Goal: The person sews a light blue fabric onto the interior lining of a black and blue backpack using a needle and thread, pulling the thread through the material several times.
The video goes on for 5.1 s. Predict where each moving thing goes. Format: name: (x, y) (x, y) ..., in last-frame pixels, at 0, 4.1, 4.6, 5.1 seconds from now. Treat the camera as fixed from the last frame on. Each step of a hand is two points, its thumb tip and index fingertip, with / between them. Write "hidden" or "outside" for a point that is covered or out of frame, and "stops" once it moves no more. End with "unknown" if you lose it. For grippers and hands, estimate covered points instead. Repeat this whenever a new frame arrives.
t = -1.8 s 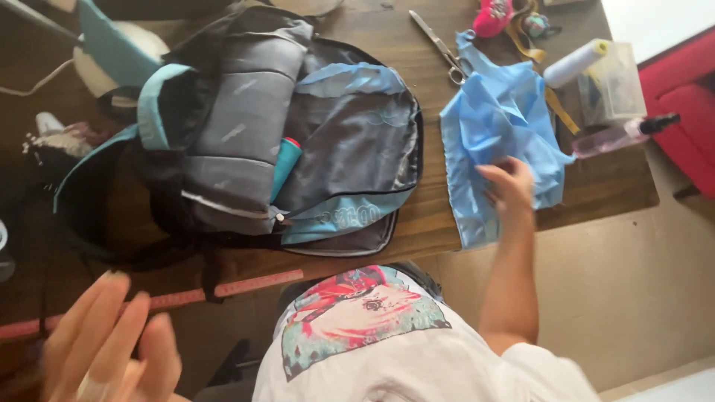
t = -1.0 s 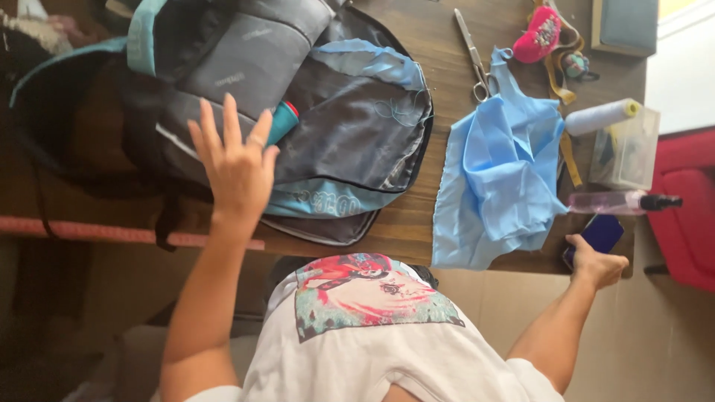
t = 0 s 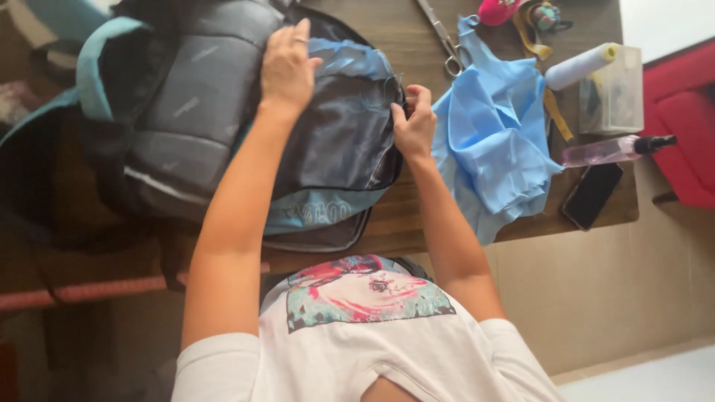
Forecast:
black and blue backpack: (229, 128) (291, 131) (284, 129) (282, 136)
light blue fabric strip: (344, 58) (366, 68) (355, 66) (354, 65)
white desk lamp: (45, 25) (45, 25) (112, 3) outside
left hand: (314, 61)/(304, 21) outside unknown
right hand: (396, 107)/(409, 90) (414, 92)/(413, 77) (402, 89)/(400, 74) (399, 90)/(398, 74)

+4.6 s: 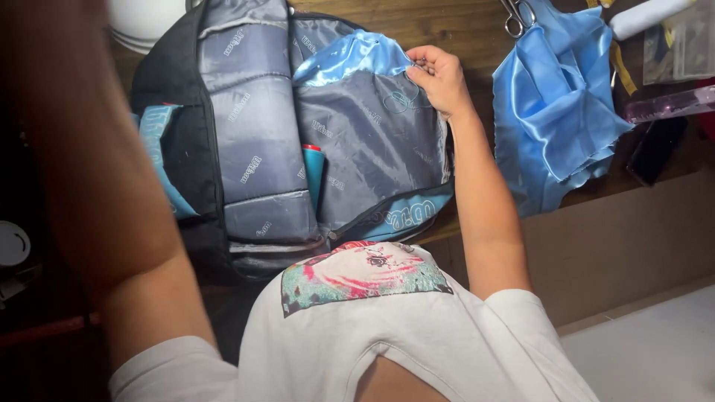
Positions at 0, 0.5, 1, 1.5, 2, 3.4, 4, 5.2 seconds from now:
light blue fabric strip: (355, 56) (353, 56) (358, 53) (395, 52) (399, 55) (389, 53) (391, 52) (396, 54)
white desk lamp: (150, 4) (157, 9) outside stops
right hand: (409, 74)/(405, 58) (405, 76)/(402, 58) (423, 59)/(417, 50) (425, 54)/(419, 56) (425, 56)/(420, 51) (414, 62)/(414, 52) (415, 66)/(416, 56) (408, 61)/(419, 55)

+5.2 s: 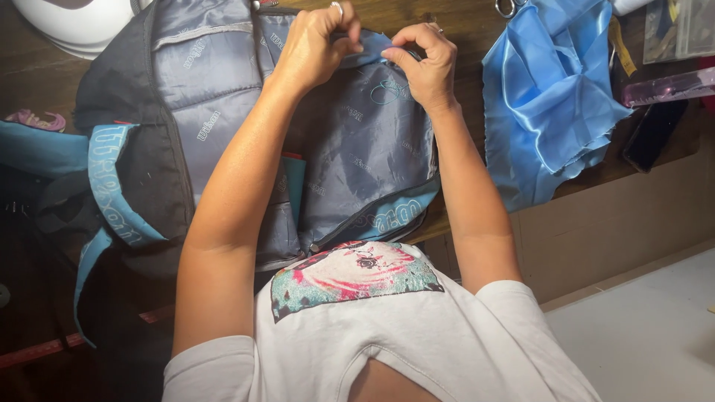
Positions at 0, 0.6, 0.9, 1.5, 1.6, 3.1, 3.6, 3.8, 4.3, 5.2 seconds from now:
light blue fabric strip: (369, 47) (374, 50) (374, 46) (376, 49) (375, 49) (383, 54) (382, 48) (384, 49) (274, 83) (280, 74)
left hand: (356, 52)/(352, 38) (368, 49)/(363, 51) (365, 53)/(368, 46) (368, 53)/(364, 56) (368, 54)/(363, 57) (375, 56)/(373, 44) (375, 48)/(371, 38) (375, 51)/(368, 45) stops
right hand: (383, 53)/(394, 47) (383, 55)/(387, 51) (383, 55)/(387, 49) (385, 54)/(385, 51) (385, 54)/(386, 52) (391, 46)/(402, 32) (396, 59)/(402, 36) (396, 56)/(403, 40) (388, 54)/(390, 49) (393, 60)/(398, 37)

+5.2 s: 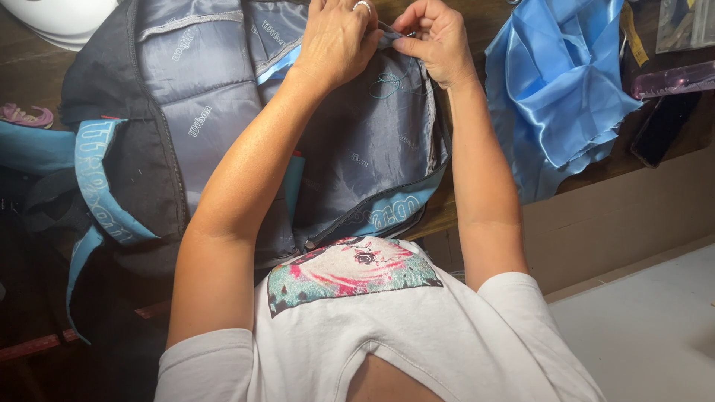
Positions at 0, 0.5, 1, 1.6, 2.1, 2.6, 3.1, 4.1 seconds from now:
light blue fabric strip: (279, 65) (377, 38) (375, 37) (378, 42) (381, 43) (382, 44) (388, 46) (389, 48)
needle with teal thread: (389, 80) (389, 80) (417, 52) (432, 79) (424, 54) (436, 50) (472, 93) (408, 43)
left hand: (376, 33)/(367, 32) (372, 26)/(371, 21) (359, 31)/(372, 29) (367, 34)/(377, 30) (366, 36)/(377, 34) (369, 36)/(379, 33) (374, 35)/(391, 36) (370, 43)/(385, 43)
right hand: (396, 48)/(401, 23) (403, 52)/(408, 20) (411, 58)/(420, 39) (434, 99)/(440, 93) (419, 54)/(436, 52) (439, 55)/(445, 56) (507, 99)/(513, 92) (414, 38)/(415, 33)

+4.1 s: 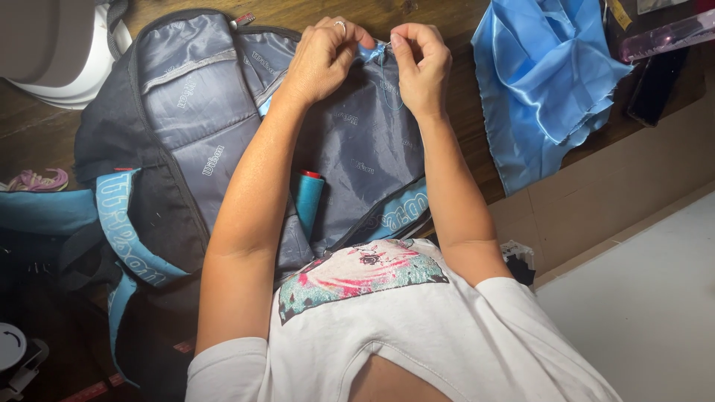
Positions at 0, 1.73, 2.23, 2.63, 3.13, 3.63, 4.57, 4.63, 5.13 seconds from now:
black and blue backpack: (259, 156) (245, 131) (253, 135) (256, 142) (255, 144) (261, 144) (266, 145) (266, 145) (269, 139)
light blue fabric strip: (370, 53) (370, 36) (378, 38) (377, 41) (375, 42) (379, 41) stops
needle with teal thread: (388, 46) outside outside (456, 1) (479, 46) (476, 66) (423, 57) (426, 55) (546, 73)
left hand: (352, 51)/(365, 48) (361, 26)/(359, 27) (371, 29)/(369, 28) (369, 31)/(367, 31) (365, 32)/(364, 31) (370, 32)/(367, 33) (370, 31)/(372, 29) (370, 30)/(371, 29) (378, 30)/(380, 24)

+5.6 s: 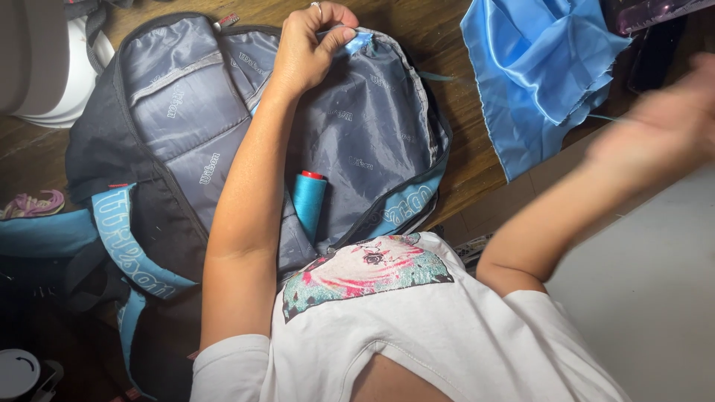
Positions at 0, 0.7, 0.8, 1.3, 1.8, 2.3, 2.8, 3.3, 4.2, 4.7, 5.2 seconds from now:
needle with teal thread: (603, 117) (365, 37) (366, 38) (372, 27) (368, 32) (368, 29) (378, 38) (379, 42) (377, 38) (380, 43) (385, 43)
left hand: (351, 33)/(354, 25) (354, 41)/(355, 31) (355, 42)/(355, 30) (354, 41)/(355, 24) (356, 42)/(356, 29) (360, 42)/(356, 34) stops
right hand: (638, 64)/(681, 52) (367, 42)/(371, 40) (368, 39)/(373, 40) (371, 37)/(375, 39) (373, 41)/(372, 32) (377, 29)/(372, 20) (400, 36)/(399, 29) (390, 37)/(384, 40) (388, 38)/(387, 41) (383, 42)/(384, 41) (389, 37)/(391, 37)

